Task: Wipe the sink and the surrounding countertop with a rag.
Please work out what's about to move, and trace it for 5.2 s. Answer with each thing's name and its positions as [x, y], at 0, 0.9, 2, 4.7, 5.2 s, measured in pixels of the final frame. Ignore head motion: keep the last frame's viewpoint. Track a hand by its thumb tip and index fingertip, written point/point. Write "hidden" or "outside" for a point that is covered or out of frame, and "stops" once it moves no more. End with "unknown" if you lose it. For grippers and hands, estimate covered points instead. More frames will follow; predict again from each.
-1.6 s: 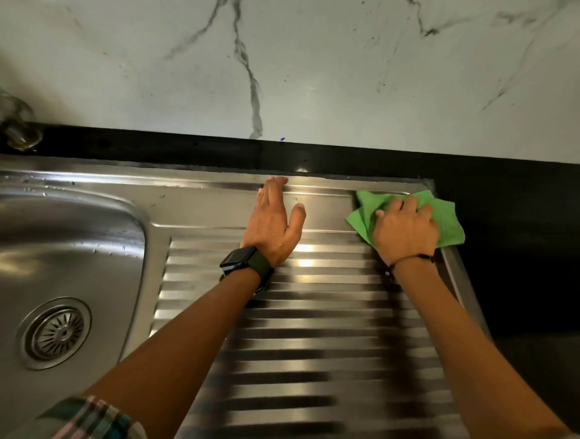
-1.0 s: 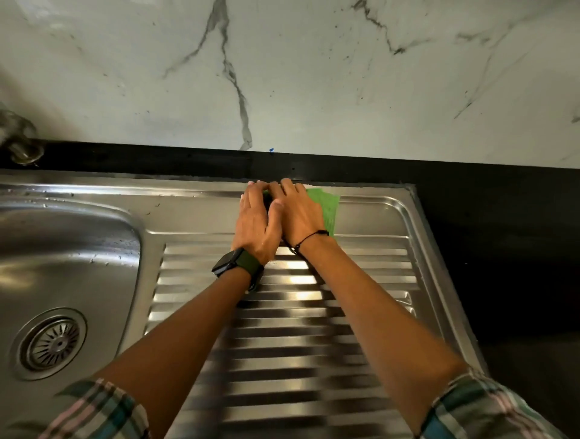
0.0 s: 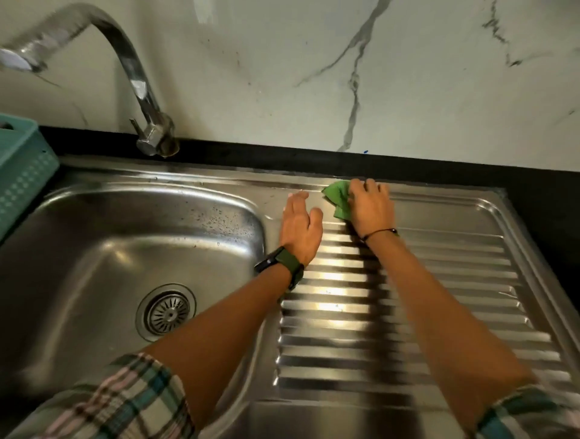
green cleaning rag: [341, 198] [283, 196] [276, 188] [107, 164] [210, 181]
left hand: [314, 207]/[308, 192] [245, 210]/[236, 158] [79, 194]/[86, 164] [87, 148]/[91, 151] [88, 159]/[92, 170]
right hand: [352, 199]/[355, 187] [285, 199]/[290, 184] [271, 197]/[283, 190] [106, 188]/[110, 181] [204, 206]/[202, 180]

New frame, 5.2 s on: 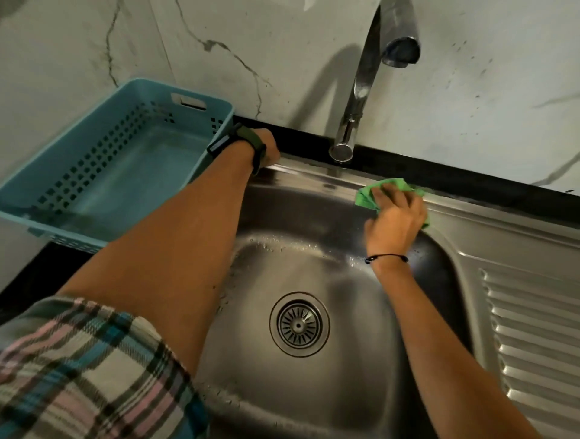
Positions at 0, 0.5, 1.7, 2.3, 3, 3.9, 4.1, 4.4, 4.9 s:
green cleaning rag: [388, 196] [304, 172] outside [509, 237] [534, 259] [530, 282] outside [567, 310] outside
left hand: [268, 151]/[265, 162] [272, 155]/[262, 159] [537, 295]/[502, 248] [511, 294]/[495, 244] [509, 299]/[495, 244] [535, 292]/[501, 248] [545, 306]/[517, 268] [547, 368]/[514, 325] outside/[549, 391]
right hand: [374, 221]/[374, 192] [308, 188]/[297, 174] outside [514, 256]/[491, 236] [526, 281]/[510, 266] [517, 309]/[501, 286] outside [579, 342]/[554, 304] outside

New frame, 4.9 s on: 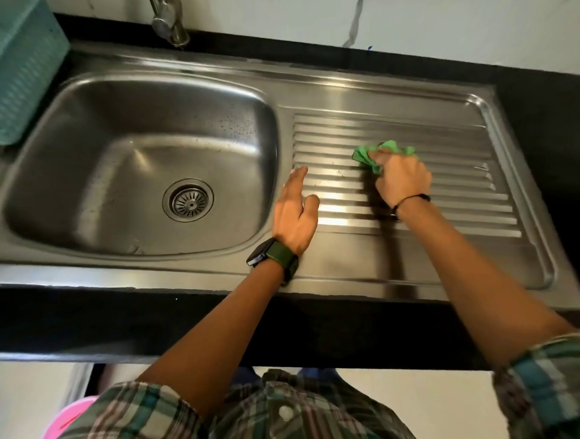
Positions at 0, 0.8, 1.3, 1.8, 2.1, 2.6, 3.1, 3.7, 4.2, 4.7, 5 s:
green cleaning rag: [381, 154] [311, 128] [351, 150] [316, 169] [393, 192] [389, 227] [308, 223] [285, 247] [221, 255] [34, 240] [41, 243]
left hand: [312, 197]/[305, 166] [314, 200]/[299, 166] [309, 196]/[296, 166] [293, 193]/[287, 168] [291, 190]/[303, 176] [273, 209]/[289, 205] [266, 213]/[281, 206] [164, 250]/[180, 236] [85, 252]/[10, 244] outside outside
right hand: [388, 175]/[371, 151] [323, 138]/[299, 125] [369, 166]/[339, 159] [308, 198]/[287, 185] [402, 218]/[375, 193] [396, 250]/[363, 231] [296, 255]/[279, 249] [299, 279]/[257, 265] [242, 279]/[207, 279] [47, 265]/outside [57, 267]/[6, 265]

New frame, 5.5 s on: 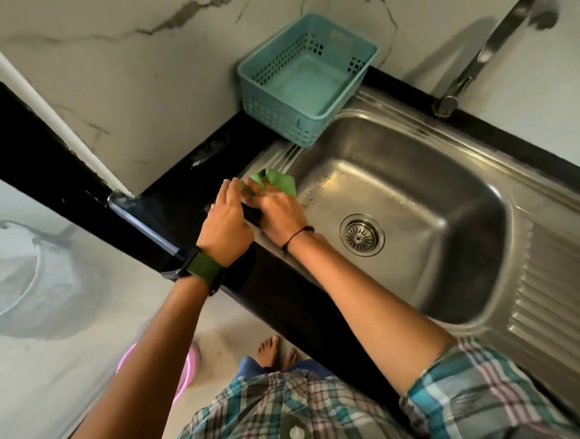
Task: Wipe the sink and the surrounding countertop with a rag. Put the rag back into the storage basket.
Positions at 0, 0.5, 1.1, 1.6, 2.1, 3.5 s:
green cleaning rag: [274, 183] [275, 181] [302, 218] [285, 208] [420, 303] [296, 35]
left hand: [239, 224]/[234, 174] [245, 213]/[236, 181] [236, 202]/[236, 186] [249, 198]/[254, 172] [296, 233]/[313, 217] [291, 23]/[289, 3]
right hand: [248, 207]/[233, 185] [253, 201]/[242, 187] [290, 236]/[273, 219] [275, 222]/[259, 211] [406, 321]/[383, 293] [308, 35]/[325, 13]

